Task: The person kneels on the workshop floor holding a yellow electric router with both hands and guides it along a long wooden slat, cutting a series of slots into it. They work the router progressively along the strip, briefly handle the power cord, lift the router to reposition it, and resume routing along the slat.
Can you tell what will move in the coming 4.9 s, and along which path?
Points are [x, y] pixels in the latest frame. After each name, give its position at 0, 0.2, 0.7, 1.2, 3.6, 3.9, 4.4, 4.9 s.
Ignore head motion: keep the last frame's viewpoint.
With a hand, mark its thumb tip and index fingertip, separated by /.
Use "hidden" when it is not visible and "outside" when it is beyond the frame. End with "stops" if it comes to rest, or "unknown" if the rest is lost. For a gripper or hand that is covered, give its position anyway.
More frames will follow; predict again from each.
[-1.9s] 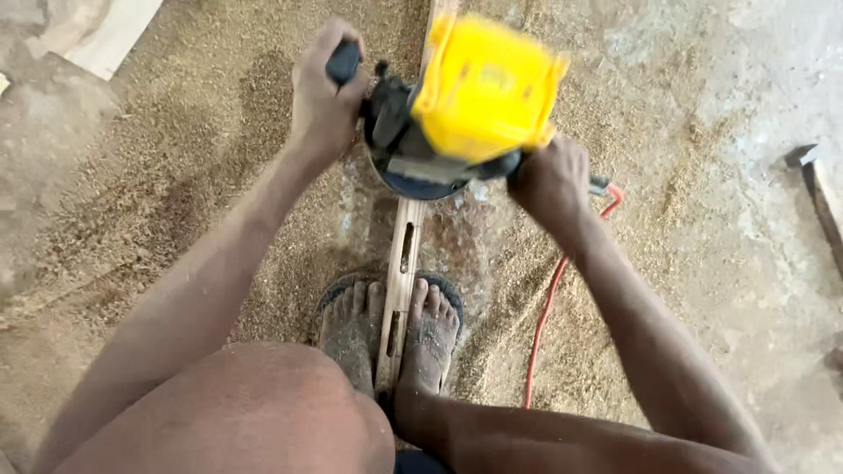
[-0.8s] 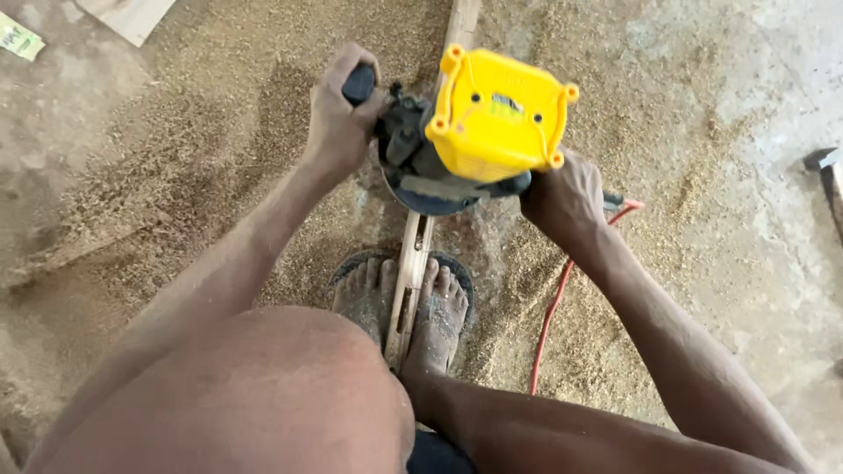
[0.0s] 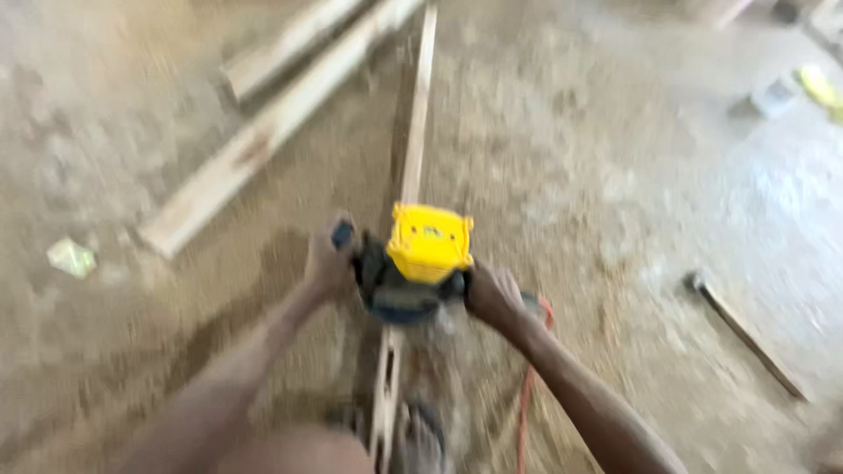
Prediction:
yellow and black electric router: [416, 261] [432, 228] [431, 213] [433, 218] [400, 217] [416, 221] [409, 222] [405, 234]
left hand: [359, 236]/[351, 229] [361, 212]/[356, 212] [361, 201]/[358, 190] [365, 204]/[360, 196] [353, 196]/[357, 181] [336, 215]/[337, 198] [337, 213]/[337, 195] [336, 221]/[339, 206]
right hand: [467, 284]/[464, 270] [478, 264]/[475, 243] [465, 249]/[468, 222] [473, 253]/[469, 227] [460, 251]/[461, 243] [463, 245]/[465, 235] [457, 244]/[461, 233] [461, 253]/[464, 249]

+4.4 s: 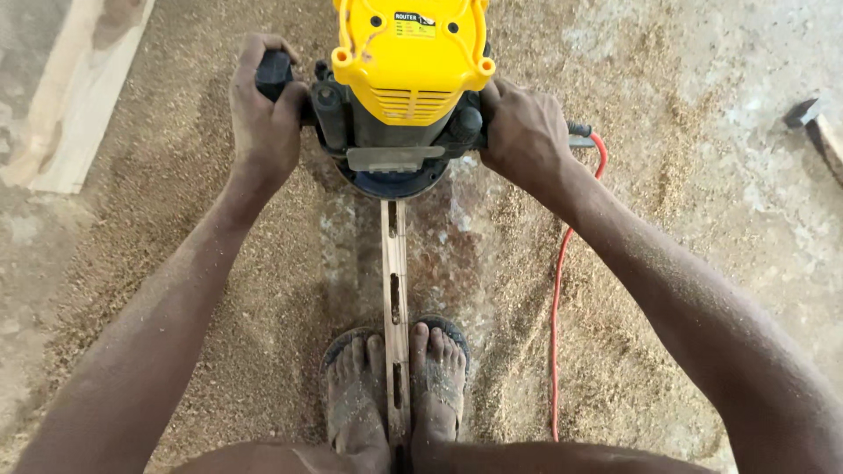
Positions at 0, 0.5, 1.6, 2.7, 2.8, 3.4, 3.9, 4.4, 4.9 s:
yellow and black electric router: [402, 95] [399, 114] [403, 77] [413, 108] [412, 88] [409, 79] [413, 68] [414, 76] [416, 82]
left hand: [293, 98]/[283, 69] [297, 111]/[291, 88] [303, 67]/[295, 54] [308, 83]/[301, 70] [308, 74]/[300, 59] [311, 52]/[303, 47] [313, 49]/[303, 38] [310, 58]/[302, 54] [312, 62]/[303, 48]
right hand: [477, 116]/[482, 97] [483, 128]/[487, 122] [478, 111]/[490, 96] [482, 115]/[490, 113] [481, 114]/[490, 108] [471, 115]/[493, 98] [470, 106]/[494, 97] [484, 108]/[498, 103] [480, 115]/[492, 98]

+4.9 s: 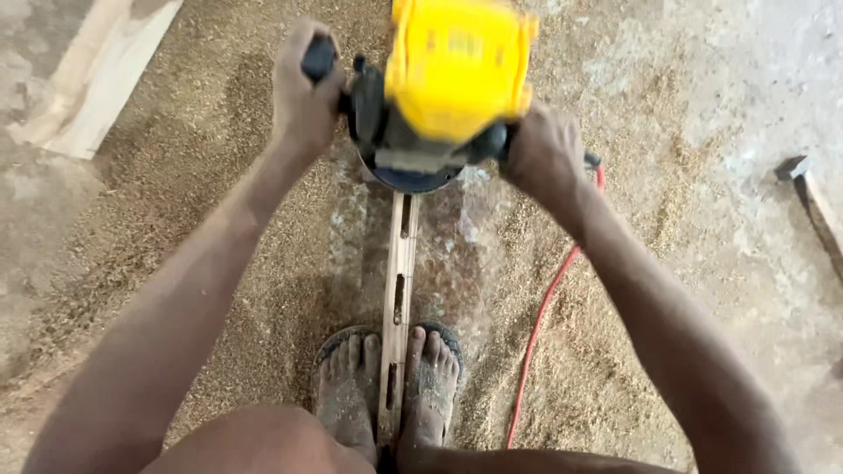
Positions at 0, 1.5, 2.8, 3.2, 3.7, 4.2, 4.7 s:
yellow and black electric router: [437, 95] [440, 98] [443, 96] [442, 74] [443, 76] [447, 79] [446, 66]
left hand: [340, 64]/[334, 49] [343, 57]/[335, 45] [343, 54]/[335, 42] [341, 36]/[334, 32] [342, 35]/[335, 29] [342, 36]/[334, 23] [342, 34]/[336, 19]
right hand: [493, 134]/[507, 120] [496, 131]/[503, 115] [499, 122]/[511, 124] [494, 105]/[511, 100] [501, 115]/[517, 102] [506, 107]/[513, 106] [499, 108]/[515, 96]

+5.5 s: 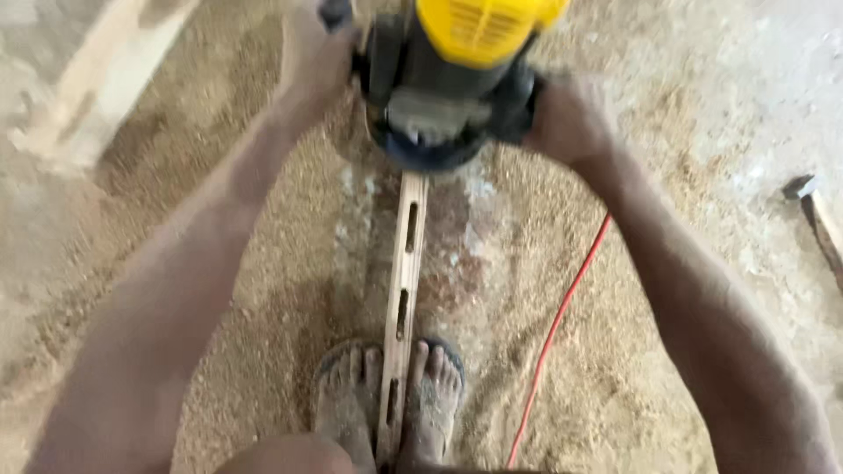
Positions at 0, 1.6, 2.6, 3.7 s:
yellow and black electric router: [450, 68] [454, 56] [453, 53] [447, 88]
left hand: [359, 22]/[345, 10] [366, 1]/outside [363, 1]/outside [350, 58]/[341, 37]
right hand: [496, 122]/[522, 105] [497, 109]/[521, 85] [516, 101]/[519, 66] [514, 136]/[518, 121]

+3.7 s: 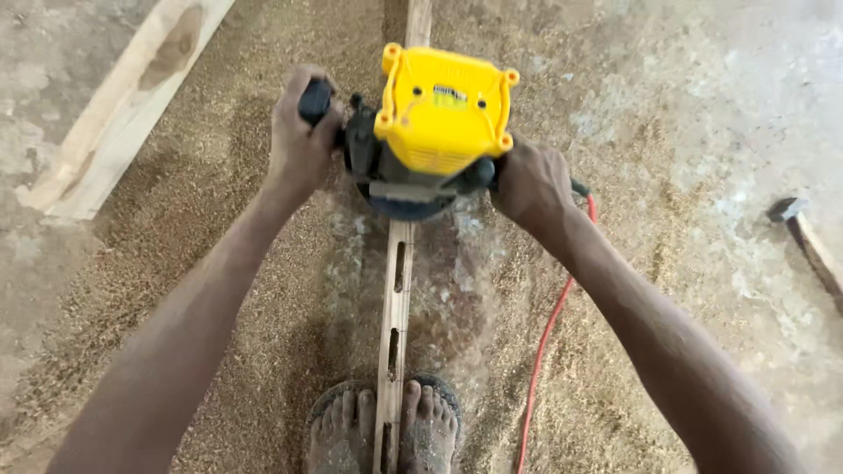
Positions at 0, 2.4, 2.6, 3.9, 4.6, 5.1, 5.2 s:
yellow and black electric router: [428, 136] hidden [409, 104] [432, 91] [442, 63] [448, 42] [453, 27]
red power cord: [545, 332] [668, 471] [580, 230] stops
right hand: [496, 176]/[499, 162] outside outside [500, 136]/[504, 114] [496, 120]/[501, 91] [515, 95]/[520, 73] [516, 89]/[519, 61]

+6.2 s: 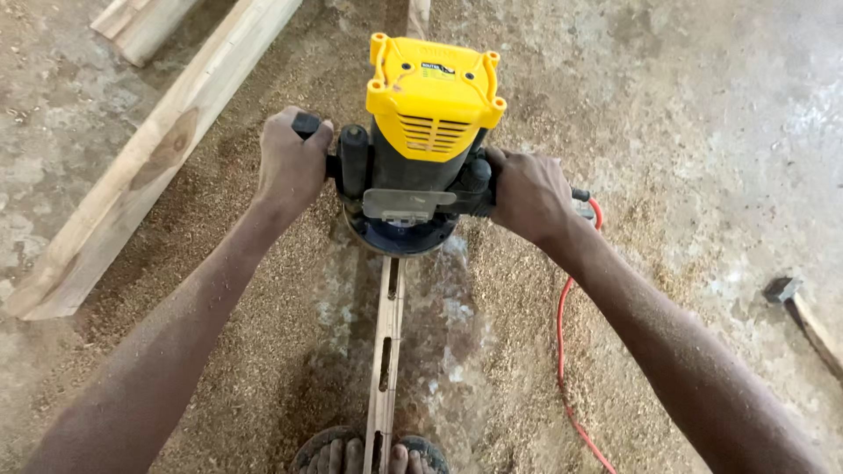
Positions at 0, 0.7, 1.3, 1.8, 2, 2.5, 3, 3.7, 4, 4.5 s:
yellow and black electric router: [419, 145] [420, 159] [417, 192] [419, 213] [417, 231] [420, 222] [425, 149] [424, 174] [420, 179] [423, 187]
left hand: [329, 125]/[319, 139] [326, 135]/[313, 152] [331, 151]/[318, 161] [331, 160]/[319, 170] [328, 171]/[320, 182] [332, 169]/[323, 176] [343, 122]/[330, 136] [340, 133]/[327, 148] [333, 143]/[325, 158] [339, 138]/[325, 152]
right hand: [473, 183]/[488, 164] [490, 201]/[489, 186] [494, 215]/[490, 195] [489, 241]/[492, 215] [486, 253]/[489, 224] [488, 245]/[486, 221] [484, 208]/[486, 175] [483, 201]/[489, 192] [481, 202]/[490, 203] [480, 204]/[482, 195]

